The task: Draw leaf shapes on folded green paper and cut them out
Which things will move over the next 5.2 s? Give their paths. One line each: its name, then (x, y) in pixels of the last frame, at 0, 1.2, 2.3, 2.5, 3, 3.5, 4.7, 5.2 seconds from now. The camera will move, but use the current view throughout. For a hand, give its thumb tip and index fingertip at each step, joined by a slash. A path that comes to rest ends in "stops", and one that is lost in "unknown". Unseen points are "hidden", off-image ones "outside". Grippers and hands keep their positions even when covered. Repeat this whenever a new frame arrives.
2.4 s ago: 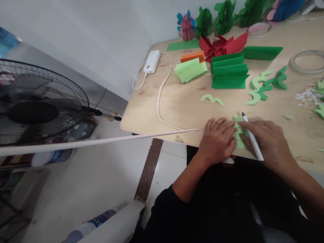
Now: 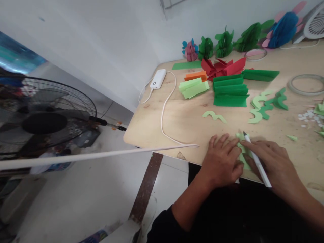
left hand: (242, 164)/(241, 152) (242, 163)/(240, 154) (242, 164)/(240, 153) (242, 163)/(239, 152) (242, 164)/(240, 152) (242, 164)/(240, 151) (238, 158)/(238, 151) (241, 160)/(239, 148)

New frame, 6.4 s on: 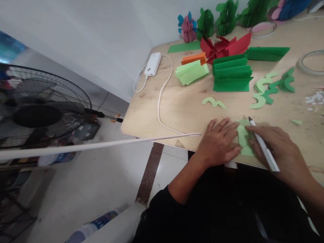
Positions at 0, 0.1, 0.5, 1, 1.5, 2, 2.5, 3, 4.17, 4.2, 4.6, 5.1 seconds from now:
white pen: (263, 144) (263, 145) (265, 145) (266, 146) (269, 148) stops
left hand: (240, 147)/(238, 133) (240, 146)/(238, 133) (239, 146)/(239, 134) (240, 147)/(239, 132) (241, 150)/(239, 134) (242, 148)/(239, 134) (236, 141)/(237, 135) stops

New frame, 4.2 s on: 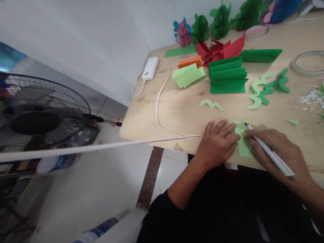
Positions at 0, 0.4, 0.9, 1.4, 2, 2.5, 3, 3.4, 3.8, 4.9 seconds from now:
white pen: (269, 151) (268, 151) (268, 151) (267, 150) (267, 150) (267, 150) (267, 151) (267, 152) (267, 152) (273, 126)
left hand: (236, 143)/(238, 138) (235, 144)/(236, 138) (235, 143)/(236, 134) (235, 143)/(236, 135) (237, 147)/(236, 134) (236, 146)/(236, 135) (238, 147)/(236, 135) (242, 152)/(238, 136) stops
right hand: (252, 143)/(245, 134) (251, 143)/(245, 135) (251, 143)/(245, 135) (251, 143)/(246, 135) (250, 144)/(245, 135) (251, 144)/(245, 135) (251, 145)/(245, 136) (250, 144)/(243, 136) (250, 145)/(244, 136) (249, 122)/(247, 122)

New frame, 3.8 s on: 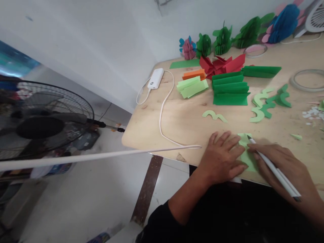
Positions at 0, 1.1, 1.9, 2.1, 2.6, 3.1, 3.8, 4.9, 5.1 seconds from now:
white pen: (273, 167) (278, 141) (275, 141) (276, 141) (278, 145) (281, 152) (283, 155) (287, 159) (288, 159)
right hand: (255, 158)/(249, 149) (253, 136)/(251, 135) (249, 136)/(248, 135) (249, 137)/(248, 135) (252, 140)/(250, 138) (256, 144)/(251, 141) (256, 147)/(253, 144) (258, 151)/(255, 146) (258, 151)/(254, 145)

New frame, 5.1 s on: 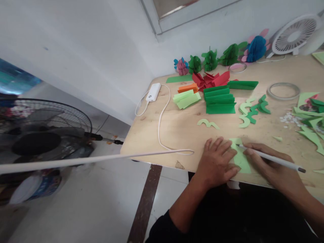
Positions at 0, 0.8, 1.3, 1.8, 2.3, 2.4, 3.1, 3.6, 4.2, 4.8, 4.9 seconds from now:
white pen: (271, 158) (272, 159) (277, 163) (279, 168) (279, 168) (280, 168) (280, 170) (280, 168) (279, 157) (281, 160) (281, 161)
right hand: (246, 153)/(244, 148) (248, 155)/(245, 150) (250, 157)/(247, 152) (254, 160)/(249, 156) (254, 161)/(250, 156) (253, 161)/(250, 157) (253, 162)/(249, 158) (252, 161)/(249, 158) (251, 153)/(249, 155) (252, 155)/(250, 157) (252, 156)/(250, 158)

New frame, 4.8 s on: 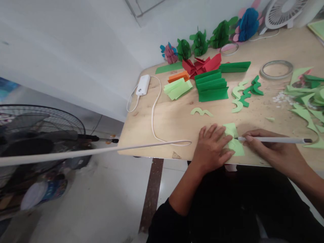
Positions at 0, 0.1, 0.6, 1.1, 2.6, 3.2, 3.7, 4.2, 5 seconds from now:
white pen: (273, 140) (273, 141) (279, 145) (283, 150) (266, 167) (267, 167) (267, 169) (265, 169) (268, 169)
right hand: (245, 138)/(244, 141) (245, 138)/(244, 141) (248, 141)/(249, 142) (251, 145)/(250, 144) (246, 156)/(236, 146) (246, 156)/(238, 148) (246, 156)/(238, 148) (245, 157)/(235, 149) (246, 157)/(238, 148)

